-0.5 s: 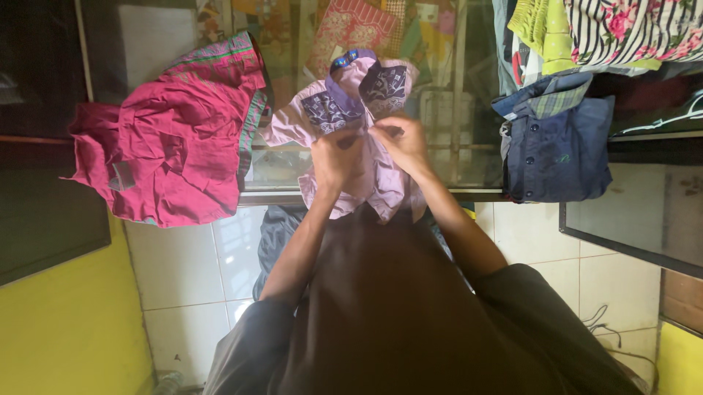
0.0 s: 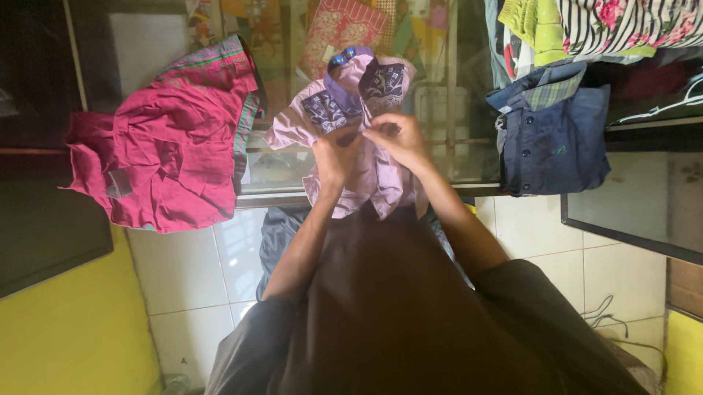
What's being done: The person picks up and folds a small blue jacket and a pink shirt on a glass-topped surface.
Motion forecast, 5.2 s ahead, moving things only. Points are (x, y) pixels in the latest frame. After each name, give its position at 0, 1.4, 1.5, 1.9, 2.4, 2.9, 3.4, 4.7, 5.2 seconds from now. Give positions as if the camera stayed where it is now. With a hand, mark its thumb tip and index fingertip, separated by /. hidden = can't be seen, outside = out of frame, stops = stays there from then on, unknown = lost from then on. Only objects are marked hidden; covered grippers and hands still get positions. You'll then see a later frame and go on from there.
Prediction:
light pink shirt with purple collar: (358, 132) (359, 135) (358, 130) (358, 90) (360, 97) (355, 102) (351, 125) (358, 140) (357, 141)
left hand: (361, 135)/(355, 124) (367, 133)/(372, 126) (365, 126)/(371, 119) (378, 133)/(351, 105) (324, 107)/(330, 104) (300, 82)/(310, 85) (335, 164)/(306, 111) (370, 123)/(372, 112) (358, 134)/(369, 127)
right hand: (365, 133)/(369, 126) (376, 131)/(375, 121) (375, 120)/(375, 114) (377, 81)/(382, 57) (396, 131)/(394, 132) (396, 153)/(391, 154) (389, 150)/(390, 129) (385, 115)/(389, 106) (390, 102)/(390, 101)

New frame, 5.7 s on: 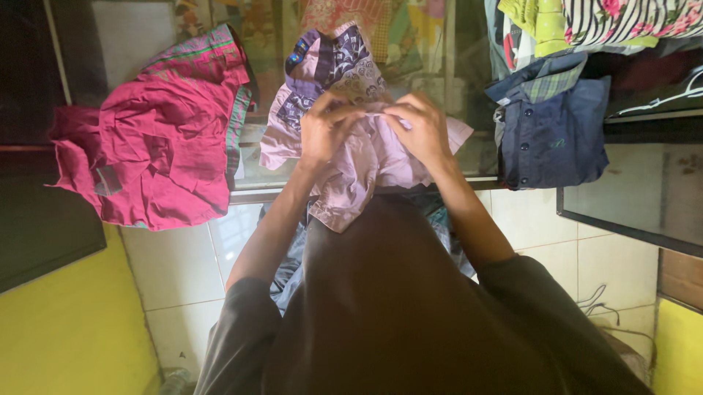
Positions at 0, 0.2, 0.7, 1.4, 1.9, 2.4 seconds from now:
left hand: (363, 117)/(364, 110) (362, 112)/(364, 104) (358, 143)/(331, 133) (354, 133)/(353, 131) (365, 140)/(358, 133) (358, 133)/(355, 130)
right hand: (382, 117)/(385, 109) (381, 120)/(384, 112) (380, 131)/(386, 123) (368, 134)/(371, 127) stops

